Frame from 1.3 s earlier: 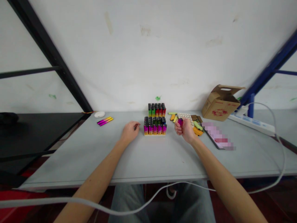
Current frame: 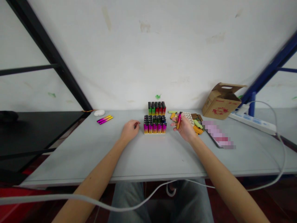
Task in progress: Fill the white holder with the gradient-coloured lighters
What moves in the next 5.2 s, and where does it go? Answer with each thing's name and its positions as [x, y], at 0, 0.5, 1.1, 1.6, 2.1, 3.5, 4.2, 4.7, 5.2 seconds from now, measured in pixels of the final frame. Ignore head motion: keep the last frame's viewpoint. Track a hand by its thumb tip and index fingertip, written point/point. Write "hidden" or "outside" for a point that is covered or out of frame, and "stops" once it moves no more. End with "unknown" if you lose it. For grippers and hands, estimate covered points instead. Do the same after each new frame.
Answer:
purple-gold gradient lighter: [179, 120] [180, 121] [180, 119] [177, 120] [172, 122] hidden hidden hidden hidden
purple-gold gradient lighter: [103, 118] [103, 118] [103, 118] [103, 118] [103, 118] [103, 118] [122, 122] [135, 127] [130, 118]
purple-gold gradient lighter: [106, 120] [106, 120] [106, 120] [106, 120] [106, 120] [106, 120] [125, 123] [137, 128] [135, 130]
left hand: [138, 125]/[140, 125] [138, 125]/[140, 125] [138, 126]/[141, 125] [138, 126]/[141, 125] [138, 125]/[140, 121] [125, 119]/[124, 115] [126, 123]/[127, 122] [138, 130]/[139, 127] [132, 119]/[132, 117]
right hand: [180, 112]/[177, 117] [176, 118]/[175, 118] [175, 120]/[178, 118] [175, 116]/[174, 117] [174, 119]/[172, 114] [169, 128]/[166, 118] [169, 127]/[166, 118] [169, 127]/[167, 119] [170, 124]/[168, 118]

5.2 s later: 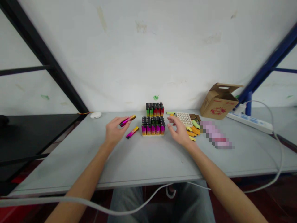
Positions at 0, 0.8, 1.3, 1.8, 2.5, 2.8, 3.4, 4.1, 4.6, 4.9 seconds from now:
purple-gold gradient lighter: [128, 121] [176, 118] [181, 121] [180, 124] stops
left hand: [130, 122]/[130, 119] [160, 118]/[158, 108] [133, 122]/[133, 122] [134, 124]/[134, 124] stops
right hand: [168, 126]/[167, 119] [172, 123]/[170, 118] [177, 120]/[179, 119] [179, 115]/[179, 124] [178, 119]/[179, 124] [176, 120]/[177, 125] [176, 121]/[177, 125] [178, 116]/[175, 122] [177, 120]/[174, 118] [178, 122]/[172, 116]

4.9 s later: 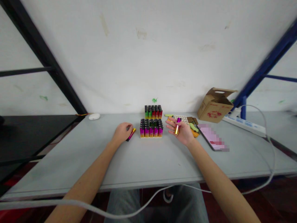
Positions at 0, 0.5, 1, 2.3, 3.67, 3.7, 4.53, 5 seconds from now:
purple-gold gradient lighter: [178, 126] [177, 123] [160, 119] [158, 124] hidden hidden hidden hidden
purple-gold gradient lighter: [131, 134] [131, 134] [131, 134] [131, 134] [132, 129] [132, 127] [165, 124] [175, 121]
left hand: [133, 126]/[133, 128] [133, 126]/[133, 128] [133, 126]/[134, 127] [134, 127]/[135, 127] [134, 130]/[130, 132] [133, 128]/[130, 130] [168, 127]/[164, 122] [127, 121]/[129, 124]
right hand: [176, 125]/[170, 119] [179, 115]/[173, 120] [160, 117]/[166, 111] [161, 121]/[160, 123] [173, 119]/[170, 118] [172, 119]/[169, 119] [165, 128]/[163, 120] [179, 114]/[172, 118]

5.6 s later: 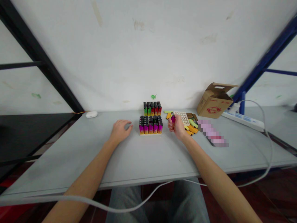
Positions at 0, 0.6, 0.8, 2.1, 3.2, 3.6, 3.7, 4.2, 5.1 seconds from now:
purple-gold gradient lighter: [174, 121] [172, 121] [172, 121] [172, 121] [173, 120] [171, 120] [171, 119] [162, 116] [155, 121]
right hand: [173, 114]/[172, 122] [172, 114]/[171, 123] [172, 115]/[171, 123] [171, 116]/[171, 122] [177, 114]/[170, 118] [168, 116]/[168, 115] [169, 115]/[166, 115] [162, 115]/[162, 113] [154, 121]/[153, 120]

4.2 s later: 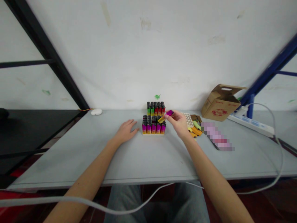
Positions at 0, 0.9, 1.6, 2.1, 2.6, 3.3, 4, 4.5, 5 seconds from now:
purple-gold gradient lighter: [165, 116] [158, 121] [155, 120] hidden hidden hidden hidden hidden hidden
holder of purple-gold lighters: [154, 126] [154, 126] [154, 126] [154, 126] [154, 126] [153, 128] [152, 128] [147, 127] [145, 124]
left hand: [138, 129]/[137, 122] [139, 129]/[137, 122] [139, 129]/[136, 122] [139, 128]/[137, 122] [147, 134]/[145, 119] [146, 137]/[145, 122] [145, 138]/[145, 123] [140, 137]/[140, 123] [141, 133]/[140, 126]
right hand: [166, 115]/[166, 113] [157, 120]/[156, 119] [153, 120]/[153, 120] [162, 118]/[161, 113] [160, 135]/[160, 119] [160, 138]/[161, 123] [159, 138]/[160, 126] [155, 136]/[157, 128] [153, 133]/[155, 126]

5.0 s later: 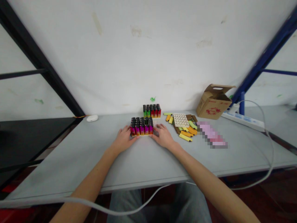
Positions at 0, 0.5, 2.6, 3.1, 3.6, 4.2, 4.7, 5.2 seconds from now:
holder of purple-gold lighters: [142, 127] [135, 123] hidden [132, 114] stops
empty white holder: [181, 120] [181, 120] [181, 120] [180, 119] [154, 132] [150, 133] stops
left hand: [138, 137]/[138, 129] [132, 132]/[129, 128] unknown
right hand: [150, 135]/[152, 129] [144, 131]/[147, 128] [145, 137]/[146, 129] [177, 122]/[183, 116] [161, 139]/[154, 128] [171, 128]/[176, 121] [171, 127]/[175, 123] [168, 129]/[167, 123]

